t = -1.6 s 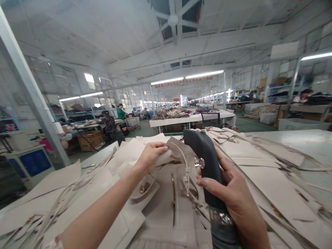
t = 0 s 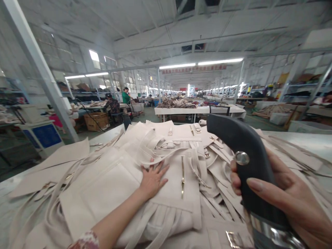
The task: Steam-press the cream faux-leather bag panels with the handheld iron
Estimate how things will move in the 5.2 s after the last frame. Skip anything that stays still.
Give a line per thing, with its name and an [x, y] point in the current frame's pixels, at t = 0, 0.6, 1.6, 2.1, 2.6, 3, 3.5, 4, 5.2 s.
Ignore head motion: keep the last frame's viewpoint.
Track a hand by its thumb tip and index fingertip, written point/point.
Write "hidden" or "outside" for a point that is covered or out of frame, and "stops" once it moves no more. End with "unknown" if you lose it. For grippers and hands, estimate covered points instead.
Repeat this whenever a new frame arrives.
black handheld iron with hose: [249, 159] outside hidden hidden hidden hidden hidden hidden hidden
cream bag panel with pocket and straps: [223, 234] [223, 234] hidden outside outside outside outside hidden hidden

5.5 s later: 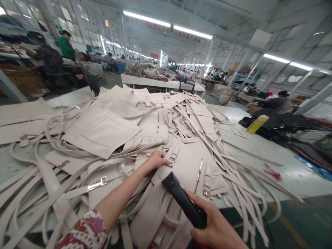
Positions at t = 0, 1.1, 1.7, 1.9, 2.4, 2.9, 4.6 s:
black handheld iron with hose: [182, 198] [237, 184] [237, 166] [246, 185] [214, 169] [207, 153] [251, 216]
cream bag panel with pocket and straps: [171, 187] [187, 181] [190, 183] [193, 188] [190, 187] [193, 188] [165, 159]
left hand: [170, 164]/[163, 162] [185, 169]/[193, 157] [191, 182]/[199, 169] [191, 192]/[201, 177] [194, 211]/[207, 191] [184, 183]/[187, 171] [179, 185]/[190, 183]
right hand: [198, 233]/[181, 190] [241, 203]/[238, 178] [240, 177]/[236, 160] [259, 207]/[246, 179] [221, 184]/[211, 161] [208, 163]/[206, 145] outside/[255, 215]

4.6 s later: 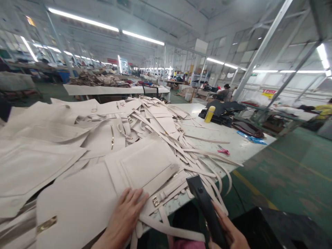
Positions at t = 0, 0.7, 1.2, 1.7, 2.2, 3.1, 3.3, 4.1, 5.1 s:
black handheld iron with hose: [204, 206] [175, 173] [154, 224] [149, 213] [144, 210] [139, 239] [139, 218] [137, 196] [120, 187]
cream bag panel with pocket and straps: [114, 183] [107, 188] [108, 192] [109, 193] [106, 194] [102, 198] [102, 194] [116, 203] [115, 202]
left hand: [137, 207]/[150, 197] [117, 217]/[131, 199] [114, 217]/[125, 202] [118, 212]/[124, 205] [101, 212]/[112, 188] [99, 226]/[127, 218] [108, 236]/[128, 232] [102, 183]/[99, 172] [96, 178]/[101, 173]
right hand: [211, 238]/[209, 203] [177, 184]/[175, 166] outside/[154, 212] outside/[152, 206] [158, 242]/[144, 202] outside/[138, 230] outside/[142, 209] [146, 220]/[138, 187] [125, 210]/[123, 176]

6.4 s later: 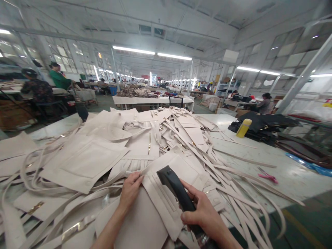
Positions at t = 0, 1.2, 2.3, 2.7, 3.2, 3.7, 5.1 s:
black handheld iron with hose: [177, 188] [182, 175] [206, 190] [178, 203] [234, 199] outside [230, 188]
cream bag panel with pocket and straps: [153, 201] [159, 207] [83, 139] stops
cream bag panel with pocket and straps: [213, 196] [213, 196] [213, 196] [174, 183] [176, 202] [187, 195] [185, 206]
left hand: [145, 177]/[147, 174] [147, 191]/[148, 189] unknown
right hand: [185, 220]/[178, 180] [185, 188]/[181, 168] [211, 215]/[211, 186] [192, 233]/[179, 195] [238, 224]/[238, 194] outside [233, 197]/[226, 180]

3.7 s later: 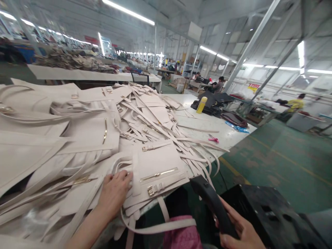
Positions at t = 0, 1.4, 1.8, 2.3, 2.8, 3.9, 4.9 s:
black handheld iron with hose: [213, 202] [185, 156] [187, 152] [174, 148] [133, 161] [169, 180] [164, 199]
cream bag panel with pocket and straps: [143, 174] [143, 184] [142, 183] [140, 189] [135, 197] [134, 181] [119, 175]
left hand: [126, 184]/[132, 176] [128, 200]/[139, 189] [130, 202]/[139, 190] [131, 205]/[140, 192] [135, 205]/[140, 193] [124, 163]/[122, 159] [140, 209]/[143, 209]
right hand: [223, 234]/[214, 197] [186, 162]/[182, 150] [188, 155]/[185, 146] [174, 154]/[172, 142] [136, 170]/[130, 160] [171, 192]/[173, 175] [173, 215]/[165, 193]

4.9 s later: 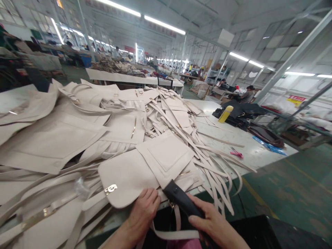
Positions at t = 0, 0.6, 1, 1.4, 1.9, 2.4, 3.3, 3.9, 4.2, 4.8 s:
black handheld iron with hose: [183, 201] [182, 199] [176, 181] [169, 180] [172, 181] [178, 198] [220, 188] [202, 170] [211, 166] [181, 170]
cream bag panel with pocket and straps: [145, 166] [146, 164] [147, 164] [146, 163] [146, 162] [146, 165] [142, 169] [140, 169] [141, 170] [141, 188]
left hand: [157, 203]/[160, 203] [155, 177]/[159, 166] [153, 178]/[156, 167] [149, 178]/[154, 172] [149, 178]/[154, 169] [154, 185]/[157, 170] [173, 177]/[176, 179] [168, 185]/[181, 178] [168, 186]/[181, 177] [172, 219]/[179, 204]
right hand: [191, 220]/[184, 195] [188, 217]/[183, 192] [181, 197]/[179, 180] [173, 189]/[169, 179] [179, 188]/[172, 177] [187, 209]/[175, 193] [224, 198]/[223, 184] [202, 170]/[200, 171] [211, 167]/[208, 167] [183, 175]/[179, 169]

